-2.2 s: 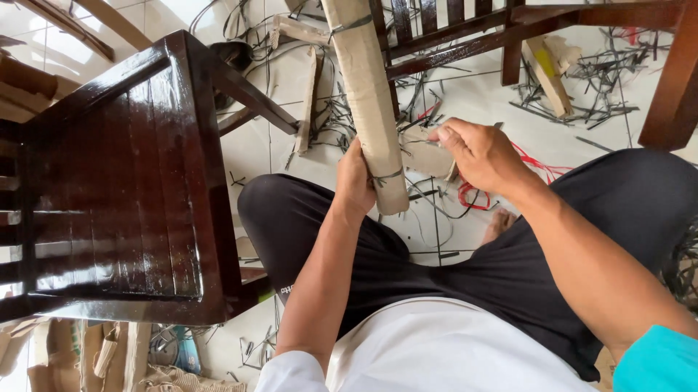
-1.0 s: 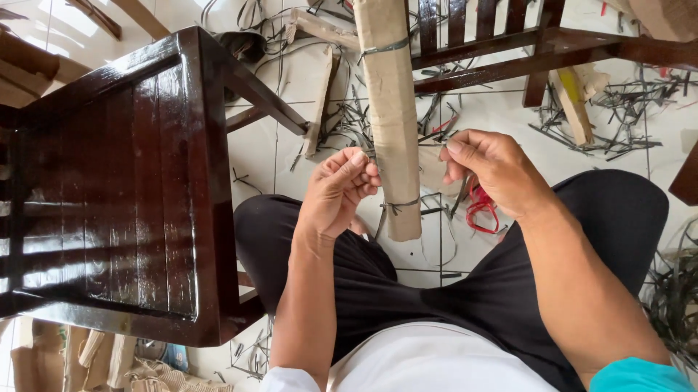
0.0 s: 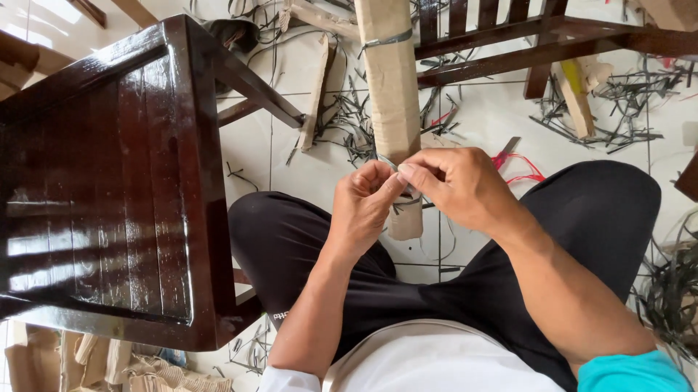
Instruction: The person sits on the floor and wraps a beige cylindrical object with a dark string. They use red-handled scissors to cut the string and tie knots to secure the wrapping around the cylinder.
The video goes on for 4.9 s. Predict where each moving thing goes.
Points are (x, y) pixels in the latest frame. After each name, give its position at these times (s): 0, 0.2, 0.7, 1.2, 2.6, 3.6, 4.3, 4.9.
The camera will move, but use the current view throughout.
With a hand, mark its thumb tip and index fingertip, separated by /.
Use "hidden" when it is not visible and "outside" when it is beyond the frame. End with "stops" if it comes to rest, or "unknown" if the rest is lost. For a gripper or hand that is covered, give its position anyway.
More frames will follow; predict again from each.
dark plastic string: (395, 170) (388, 167) (390, 164) (395, 178) (394, 164) (396, 161) stops
left hand: (408, 172)/(403, 185) (401, 179)/(399, 187) (399, 181)/(395, 175) (393, 175)/(396, 179) (390, 169)/(382, 173) (397, 170)/(386, 168) (376, 165)/(382, 154) (377, 165)/(381, 160)
right hand: (407, 165)/(399, 179) (395, 171)/(392, 176) (403, 160)/(397, 170) (408, 183)/(414, 190) (410, 168)/(409, 162) (403, 159)/(392, 146) (433, 145)/(442, 162) (422, 148)/(425, 163)

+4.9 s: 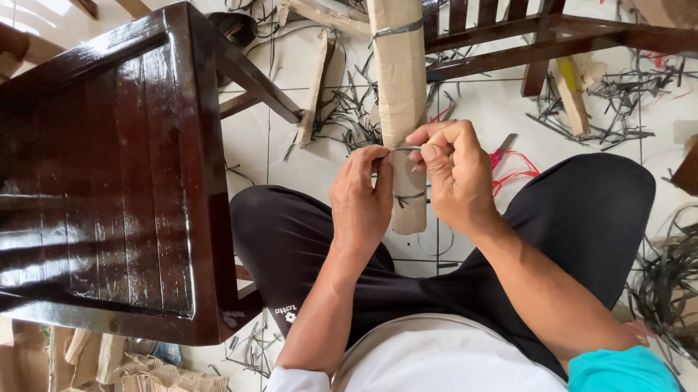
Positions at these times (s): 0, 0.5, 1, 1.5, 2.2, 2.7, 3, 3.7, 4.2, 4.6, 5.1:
dark plastic string: (404, 149) (396, 149) (394, 151) (390, 156) (396, 158) (402, 150) (400, 161) (390, 166) (416, 162) (416, 146) (413, 155)
left hand: (382, 158)/(386, 153) (383, 157)/(385, 155) (383, 159)/(381, 159) (385, 159)/(382, 158) (386, 168)/(384, 175) (388, 154)/(395, 160) (398, 168)/(407, 162) (402, 167)/(404, 171) (410, 164)/(410, 170) (405, 163)/(413, 161) (402, 162)/(404, 164)
right hand: (429, 140)/(431, 156) (410, 145)/(406, 108) (413, 150)/(420, 162) (394, 162)/(416, 169) (413, 153)/(429, 166) (420, 163)/(422, 167) (414, 168)/(413, 167) (400, 148)/(387, 144) (402, 152)/(399, 155) (509, 155)/(470, 151) (411, 157)/(394, 136)

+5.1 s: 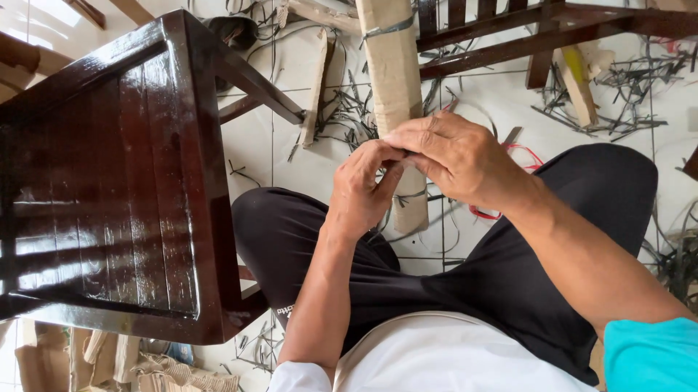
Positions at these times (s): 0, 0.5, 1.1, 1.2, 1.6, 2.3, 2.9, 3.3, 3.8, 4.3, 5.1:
left hand: (398, 160)/(399, 162) (403, 153)/(388, 143) (398, 164)/(387, 148) (396, 164)/(389, 150) (399, 160)/(388, 154) (401, 159)/(395, 156) (402, 159)/(396, 157) (398, 159)/(392, 154) (400, 160)/(393, 167) (393, 162)/(393, 160) (400, 162)/(400, 154)
right hand: (405, 155)/(388, 135) (408, 160)/(404, 146) (409, 155)/(405, 151) (409, 154)/(403, 149) (410, 154)/(401, 144) (414, 156)/(414, 144) (414, 154)/(405, 148) (420, 158)/(411, 151) (419, 157)/(412, 150) (415, 161)/(413, 155) (414, 155)/(413, 153)

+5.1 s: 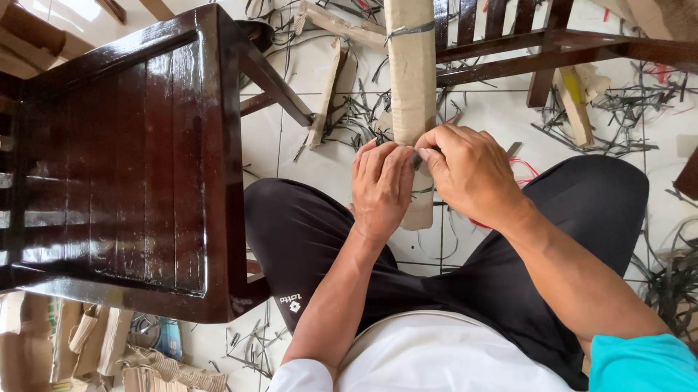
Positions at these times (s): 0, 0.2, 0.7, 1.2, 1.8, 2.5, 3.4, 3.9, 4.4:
left hand: (410, 156)/(411, 148) (408, 155)/(410, 148) (415, 163)/(407, 156) (412, 161)/(412, 153) (406, 164)/(407, 161) (411, 154)/(406, 153) (431, 159)/(414, 180) (416, 154)/(423, 160) (424, 156)/(423, 163)
right hand: (424, 151)/(422, 150) (424, 160)/(425, 152) (425, 146)/(423, 154) (426, 143)/(420, 154) (424, 150)/(418, 148) (430, 146)/(431, 143) (435, 181)/(435, 194) (422, 199)/(428, 213) (483, 150)/(478, 167)

